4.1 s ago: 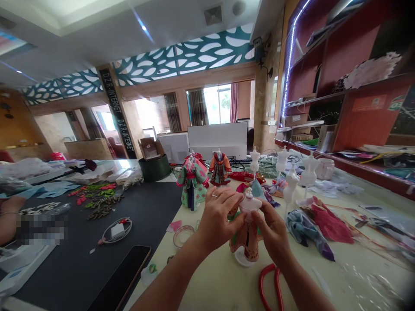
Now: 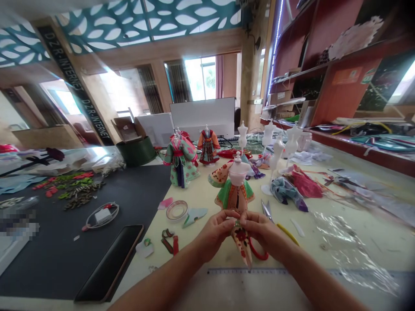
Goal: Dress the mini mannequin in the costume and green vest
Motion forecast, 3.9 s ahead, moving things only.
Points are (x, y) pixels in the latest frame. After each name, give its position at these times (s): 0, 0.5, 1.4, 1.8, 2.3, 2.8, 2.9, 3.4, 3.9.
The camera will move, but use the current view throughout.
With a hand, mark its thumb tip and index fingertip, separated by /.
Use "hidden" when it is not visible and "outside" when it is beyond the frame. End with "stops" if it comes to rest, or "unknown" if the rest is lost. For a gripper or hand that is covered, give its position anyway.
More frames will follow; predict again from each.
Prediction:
peach floral costume sleeve: (241, 241) (241, 243) (233, 220) (234, 215) (236, 214) (236, 220) (237, 219) (238, 216) (269, 178)
left hand: (237, 222)/(238, 216) (239, 233)/(238, 216) (217, 204)/(233, 211) (205, 205)/(212, 220) (209, 202)/(213, 217) (221, 206)/(221, 217) (222, 207)/(223, 217) (218, 206)/(222, 211) (229, 218)/(231, 222)
right hand: (240, 220)/(244, 227) (245, 220)/(247, 224) (250, 220)/(238, 215) (252, 224)/(240, 217) (245, 236)/(237, 219) (242, 242)/(232, 226) (242, 240)/(231, 224) (248, 224)/(241, 216) (283, 178)/(277, 172)

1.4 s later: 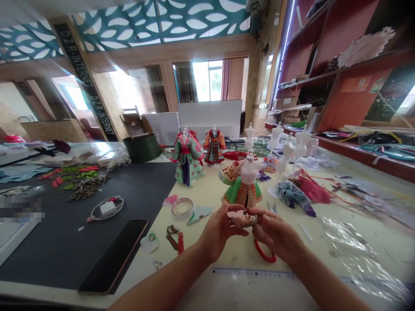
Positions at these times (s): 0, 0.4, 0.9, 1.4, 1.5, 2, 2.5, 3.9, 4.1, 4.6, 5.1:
peach floral costume sleeve: (241, 219) (241, 213) (243, 209) (245, 213) (246, 212) (247, 211) (283, 172) (273, 166) (273, 166) (277, 164) (273, 166)
left hand: (228, 201)/(243, 209) (216, 201)/(222, 216) (219, 199)/(223, 213) (231, 203)/(232, 214) (232, 204)/(233, 214) (228, 203)/(232, 209) (239, 216)/(241, 220) (254, 168)/(250, 144) (255, 169)/(252, 146) stops
right hand: (261, 218)/(249, 213) (264, 222)/(251, 215) (256, 235)/(247, 217) (253, 240)/(243, 223) (253, 239)/(242, 221) (259, 223)/(251, 214) (298, 176)/(291, 171) (286, 163)/(275, 164) (285, 162)/(275, 163) (292, 158)/(282, 160) (286, 161)/(276, 163)

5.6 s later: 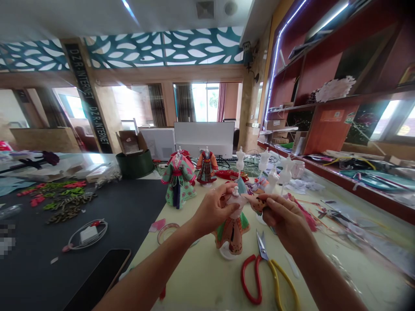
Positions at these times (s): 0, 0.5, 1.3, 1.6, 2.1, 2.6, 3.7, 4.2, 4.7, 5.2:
peach floral costume sleeve: (255, 204) (256, 204) (255, 205) (259, 203) (255, 207) (253, 206) (253, 206) (251, 206) stops
left hand: (240, 205)/(239, 185) (241, 204)/(239, 185) (240, 205)/(239, 186) (241, 204)/(240, 187) (241, 204)/(240, 187) (240, 205)/(242, 186) (240, 206)/(245, 195) (238, 207)/(243, 198) stops
right hand: (268, 199)/(260, 196) (268, 201)/(261, 198) (268, 201)/(261, 199) (272, 201)/(266, 197) (267, 203)/(261, 199) (265, 203)/(258, 199) (264, 202)/(258, 201) (263, 204)/(258, 203) (253, 208)/(252, 202) (262, 211)/(261, 197)

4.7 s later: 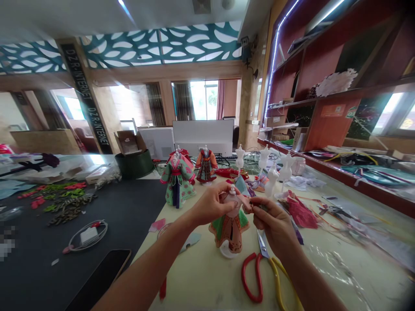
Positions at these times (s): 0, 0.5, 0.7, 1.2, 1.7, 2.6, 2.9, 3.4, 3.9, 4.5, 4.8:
left hand: (236, 204)/(238, 197) (239, 203)/(241, 197) (240, 204)/(242, 198) (240, 202)/(242, 195) (231, 196)/(231, 185) (233, 197)/(238, 189) (234, 195)/(236, 191) (235, 190)/(235, 190) (235, 191)/(235, 191) (225, 191)/(224, 178) (188, 201)/(189, 196)
right hand: (252, 207)/(251, 200) (261, 210)/(260, 195) (250, 210)/(241, 196) (251, 212)/(241, 200) (244, 198)/(237, 193) (242, 197)/(235, 194) (242, 197)/(236, 195) (242, 197)/(235, 196) (242, 197)/(236, 195) (248, 196)/(242, 186) (268, 238)/(265, 222)

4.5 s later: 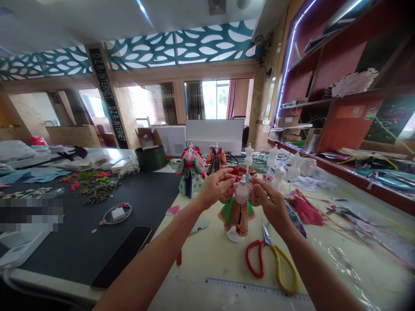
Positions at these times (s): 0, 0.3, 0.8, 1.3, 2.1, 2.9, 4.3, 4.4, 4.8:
green vest with orange trim: (200, 226) (200, 226) (200, 226) (201, 225) (215, 256) (220, 258) (219, 260) stops
left hand: (235, 180)/(234, 170) (203, 188)/(203, 185) (201, 216)/(199, 220) (195, 232)/(196, 234) (216, 251)/(226, 237) (205, 235)/(215, 234) (214, 247)/(216, 250) (217, 250)/(218, 252) (221, 244)/(223, 242)
right hand: (255, 185)/(250, 178) (270, 219)/(268, 204) (209, 288)/(205, 298) (210, 286)/(204, 290) (227, 242)/(218, 241) (221, 303)/(212, 297) (225, 252)/(221, 240) (223, 254)/(220, 241) (223, 253)/(225, 259)

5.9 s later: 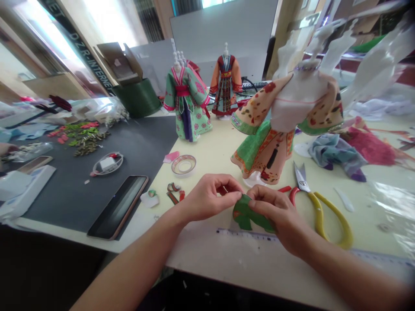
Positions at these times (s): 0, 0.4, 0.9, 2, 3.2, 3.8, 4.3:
green vest with orange trim: (250, 215) (247, 214) (247, 215) (246, 228) (245, 225) (244, 224) (246, 219)
left hand: (240, 195)/(242, 198) (241, 189)/(243, 197) (245, 197)/(243, 197) (233, 212)/(245, 201) (219, 196)/(222, 197) (223, 197)/(222, 198) (224, 189)/(220, 189)
right hand: (246, 202)/(251, 207) (246, 202)/(251, 206) (246, 201)/(251, 206) (254, 211)/(248, 207) (267, 206)/(265, 215) (267, 204)/(264, 214) (268, 198)/(270, 210)

